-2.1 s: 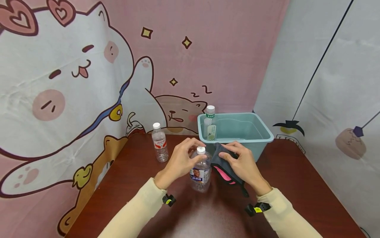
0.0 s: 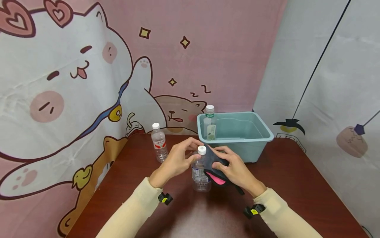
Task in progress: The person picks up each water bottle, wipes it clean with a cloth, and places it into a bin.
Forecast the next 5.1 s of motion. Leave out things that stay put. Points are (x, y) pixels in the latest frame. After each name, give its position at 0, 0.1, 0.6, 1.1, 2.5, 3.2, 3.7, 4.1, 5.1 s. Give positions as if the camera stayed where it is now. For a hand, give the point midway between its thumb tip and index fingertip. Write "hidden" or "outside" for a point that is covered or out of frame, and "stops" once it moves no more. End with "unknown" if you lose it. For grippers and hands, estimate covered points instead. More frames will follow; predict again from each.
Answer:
dark gray and pink cloth: (217, 168) (218, 168) (221, 176) (222, 189) (223, 176) (218, 168) (216, 170) (216, 171) (221, 188)
right hand: (215, 157) (216, 158) (218, 167) (217, 180) (218, 164) (213, 156) (216, 156) (215, 160) (218, 177)

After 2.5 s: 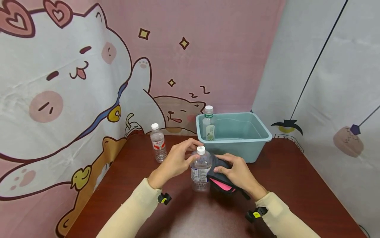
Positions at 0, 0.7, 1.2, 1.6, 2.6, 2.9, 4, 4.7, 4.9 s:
dark gray and pink cloth: (221, 176) (217, 168) (215, 170) (215, 171) (220, 188) (220, 188) (213, 169) (211, 171) (211, 172)
right hand: (217, 164) (212, 157) (215, 156) (214, 160) (217, 177) (217, 177) (213, 157) stops

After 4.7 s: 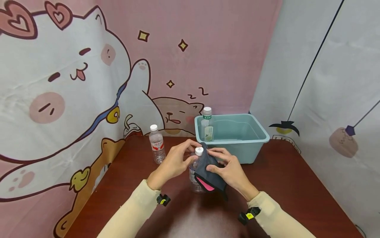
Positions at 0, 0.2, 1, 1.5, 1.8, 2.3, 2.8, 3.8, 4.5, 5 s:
dark gray and pink cloth: (209, 172) (209, 172) (220, 185) (219, 191) (220, 190) (220, 183) (217, 171) (217, 169) (229, 165) (227, 168)
right hand: (210, 159) (211, 160) (216, 176) (216, 182) (217, 180) (215, 171) (213, 158) (215, 155) (231, 148) (228, 152)

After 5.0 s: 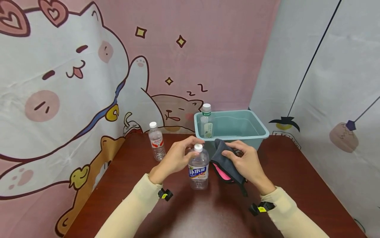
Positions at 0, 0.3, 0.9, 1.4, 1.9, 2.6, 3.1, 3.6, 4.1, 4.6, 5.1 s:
dark gray and pink cloth: (226, 165) (219, 165) (215, 165) (219, 168) (220, 183) (220, 188) (219, 186) (219, 174) (213, 167) (216, 165) (220, 180)
right hand: (227, 148) (218, 150) (211, 150) (214, 156) (215, 170) (215, 177) (215, 172) (216, 159) (209, 151) (212, 153) (214, 167)

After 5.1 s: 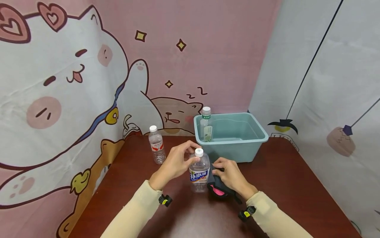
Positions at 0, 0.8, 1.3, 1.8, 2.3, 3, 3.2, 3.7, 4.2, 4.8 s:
dark gray and pink cloth: (220, 183) (220, 189) (219, 180) (215, 168) (216, 169) (221, 172) (221, 179) (219, 189) (220, 189) (218, 169)
right hand: (215, 170) (214, 176) (216, 166) (211, 155) (211, 156) (215, 161) (215, 168) (216, 181) (215, 175) (213, 156)

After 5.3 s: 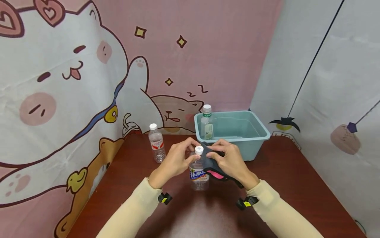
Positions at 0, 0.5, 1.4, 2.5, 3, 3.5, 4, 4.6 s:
clear water bottle with blue label: (199, 171) (199, 171) (201, 164) (219, 115) (227, 113) (227, 119) (224, 127) (222, 127)
dark gray and pink cloth: (216, 165) (217, 166) (229, 171) (238, 178) (239, 179) (241, 181) stops
left hand: (204, 153) (204, 153) (203, 144) (214, 91) (229, 91) (234, 101) (231, 113) (229, 111)
right hand: (210, 152) (212, 152) (228, 155) (237, 162) (238, 164) (240, 165) (243, 165) (242, 167)

